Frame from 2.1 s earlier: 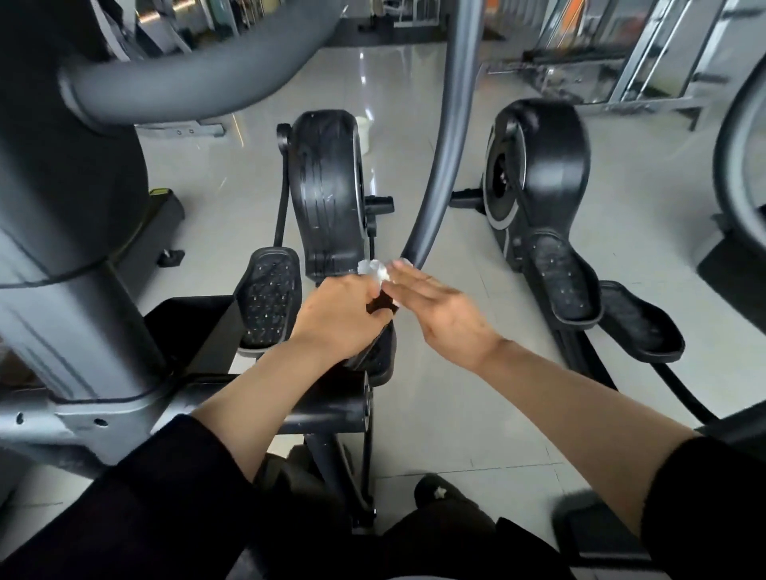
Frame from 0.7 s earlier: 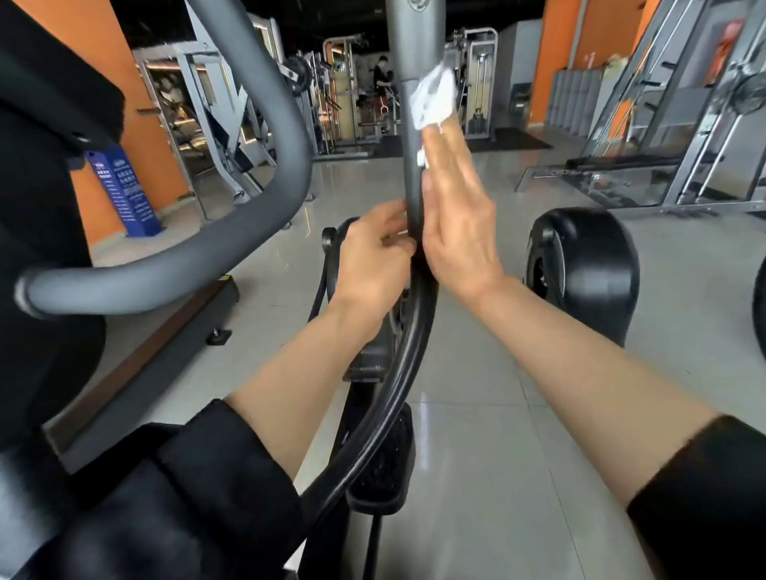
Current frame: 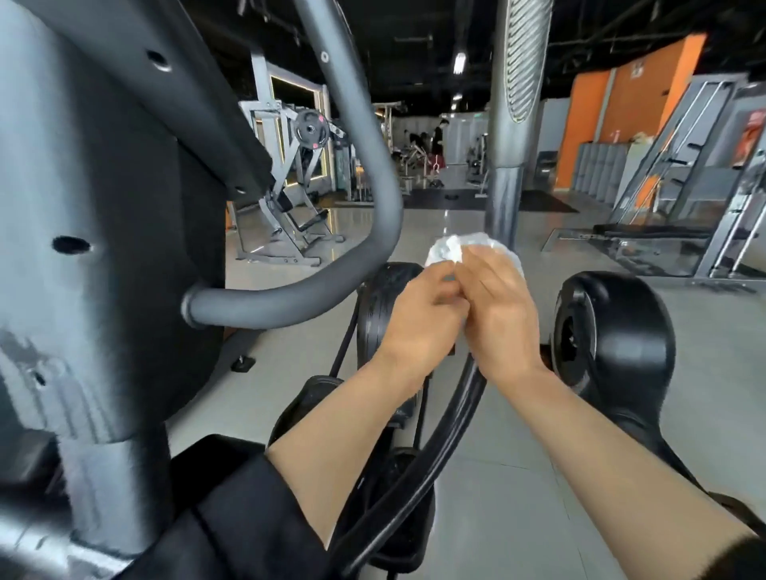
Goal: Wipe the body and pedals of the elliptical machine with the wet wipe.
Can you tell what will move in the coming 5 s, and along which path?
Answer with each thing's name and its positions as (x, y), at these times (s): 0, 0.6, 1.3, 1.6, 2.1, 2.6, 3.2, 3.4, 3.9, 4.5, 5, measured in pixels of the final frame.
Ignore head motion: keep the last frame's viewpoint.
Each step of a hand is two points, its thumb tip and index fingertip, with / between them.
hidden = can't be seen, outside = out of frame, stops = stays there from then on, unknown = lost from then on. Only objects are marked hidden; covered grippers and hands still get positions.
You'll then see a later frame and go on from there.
white wet wipe: (464, 249) (159, 248) (144, 163) outside outside outside outside outside outside (69, 63) outside
left hand: (453, 311)/(477, 279) (118, 293)/(103, 226) (15, 244)/outside outside (3, 84)/outside (57, 136)/outside (66, 130)/outside (64, 131)/outside (65, 128)/outside (63, 130)/outside (65, 128)/outside
right hand: (462, 287)/(452, 256) (231, 294)/(186, 251) (73, 227)/(138, 163) outside outside (49, 48)/outside outside (94, 110)/outside (68, 77)/outside (86, 24)/outside (89, 33)/outside

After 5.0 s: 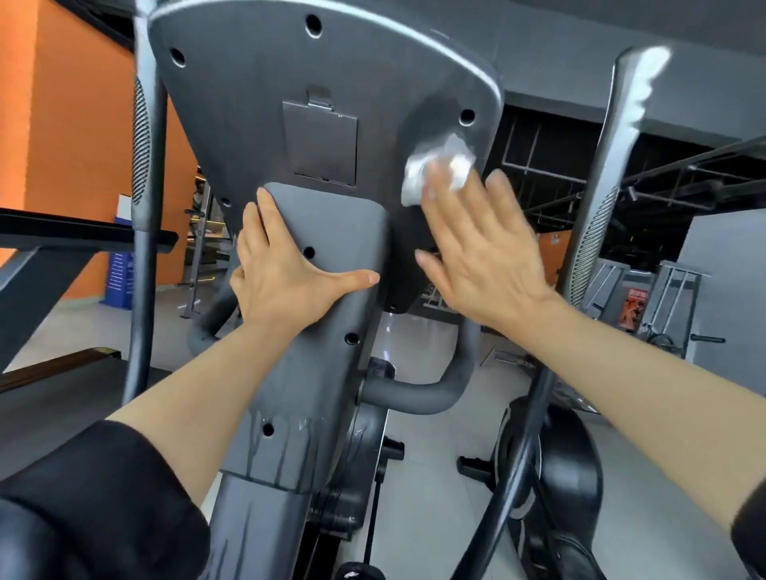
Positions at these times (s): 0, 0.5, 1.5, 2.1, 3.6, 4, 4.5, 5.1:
white wet wipe: (436, 169) (456, 131) (431, 243) (452, 182) (231, 150) (285, 181) (280, 215) (286, 319)
left hand: (377, 272)/(259, 184) (375, 271)/(258, 183) (374, 271)/(260, 188) (375, 273)/(263, 189) (187, 193)/(184, 152) (229, 287)/(235, 242) (283, 248)/(272, 203) (294, 357)/(275, 304)
right hand: (426, 240)/(435, 171) (434, 210)/(453, 136) (413, 297)/(429, 240) (407, 252)/(443, 194) (231, 213)/(236, 143) (300, 239)/(325, 184) (318, 241)/(305, 224) (352, 302)/(352, 263)

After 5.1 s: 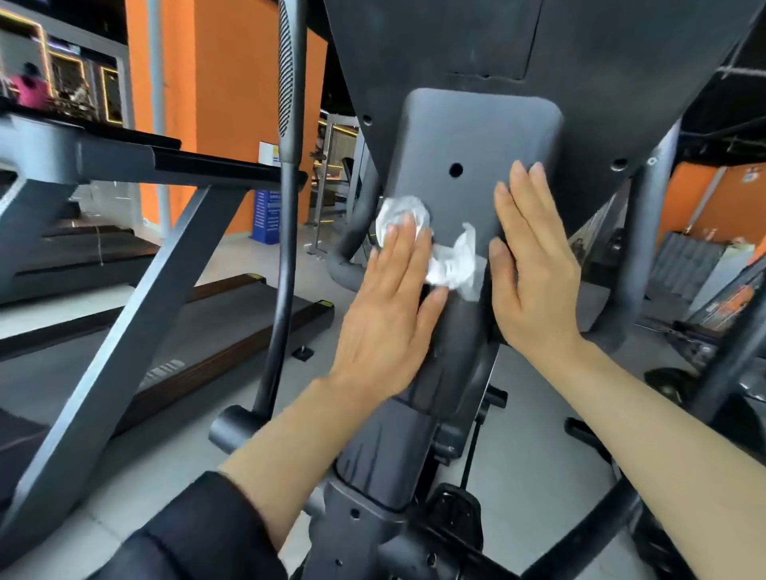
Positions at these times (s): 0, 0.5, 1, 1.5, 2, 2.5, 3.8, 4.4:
white wet wipe: (429, 245) (445, 196) (453, 253) (543, 246) (557, 231) (519, 307) (546, 307) (450, 396)
left hand: (437, 284)/(417, 229) (413, 256)/(440, 188) (423, 226)/(398, 196) (463, 219)/(382, 201) unknown
right hand: (503, 229)/(507, 183) (450, 273)/(441, 219) (456, 322)/(468, 268) (499, 286)/(527, 247) (541, 256)/(542, 223) (461, 358)/(506, 318) (566, 375)/(550, 328) (448, 398)/(437, 369)

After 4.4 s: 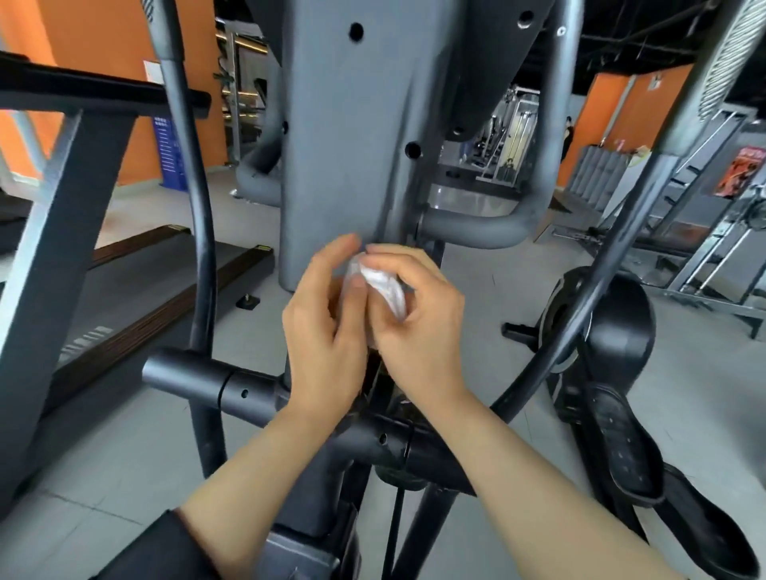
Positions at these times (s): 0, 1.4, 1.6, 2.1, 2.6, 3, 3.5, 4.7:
white wet wipe: (377, 285) (316, 150) (309, 297) (373, 248) (421, 213) (382, 229) (326, 322) (290, 338)
left hand: (350, 275)/(356, 242) (263, 275)/(270, 248) (261, 295)/(261, 269) (307, 290)/(264, 236) (344, 267)/(315, 207) (332, 286)/(292, 233) (289, 364)/(290, 364) (274, 376)/(292, 356)
right hand: (376, 288)/(362, 260) (325, 187)/(313, 168) (320, 315)/(301, 293) (412, 271)/(388, 243) (411, 255)/(426, 207) (392, 276)/(391, 237) (364, 350)/(335, 323) (310, 394)/(298, 346)

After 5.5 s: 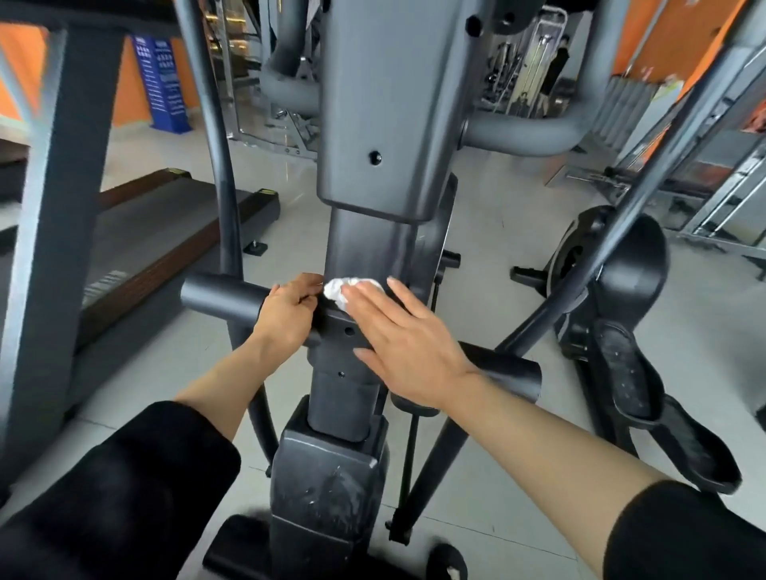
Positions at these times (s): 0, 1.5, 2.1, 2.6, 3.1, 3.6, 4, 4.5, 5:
white wet wipe: (347, 291) (371, 288) (352, 256) (329, 282) (335, 247) (342, 279) (371, 244) (354, 274) (394, 301)
left hand: (303, 299)/(323, 280) (328, 252)/(327, 231) (324, 257)/(332, 247) (311, 300)/(320, 316) (313, 266)/(330, 285) (291, 272)/(307, 256) (318, 285)/(314, 294) (318, 284)/(312, 301) (320, 281)/(313, 304)
right hand: (361, 339)/(355, 283) (355, 343)/(370, 291) (333, 304)/(357, 252) (365, 285)/(355, 239) (382, 301)/(366, 265) (354, 292)/(346, 265) (377, 271)/(374, 246) (361, 297)/(359, 272) (398, 323)/(399, 297)

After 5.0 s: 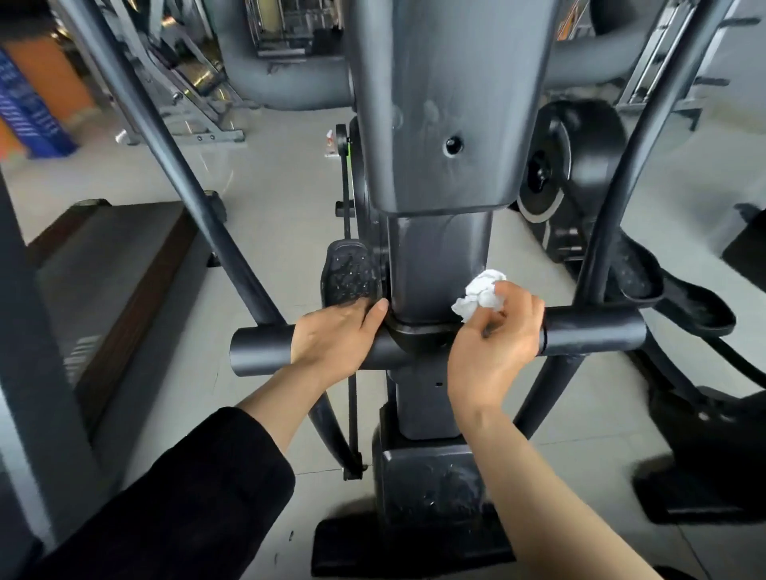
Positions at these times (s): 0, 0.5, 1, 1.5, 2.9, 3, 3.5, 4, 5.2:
white wet wipe: (480, 294) (413, 127) (404, 221) (388, 310) (568, 343) (586, 340) (570, 369) (564, 382) (412, 340)
left hand: (382, 297)/(373, 320) (380, 301)/(374, 314) (374, 330)/(371, 319) (366, 330)/(366, 322) (461, 367)/(500, 336) (459, 367)/(499, 337) (462, 364)/(502, 335) (464, 367)/(504, 337) (302, 376)/(317, 322)
right hand: (492, 316)/(486, 289) (435, 171)/(423, 128) (419, 257)/(406, 228) (392, 340)/(388, 317) (551, 371)/(574, 331) (566, 362)/(592, 329) (553, 384)/(580, 365) (557, 396)/(574, 381) (408, 368)/(414, 343)

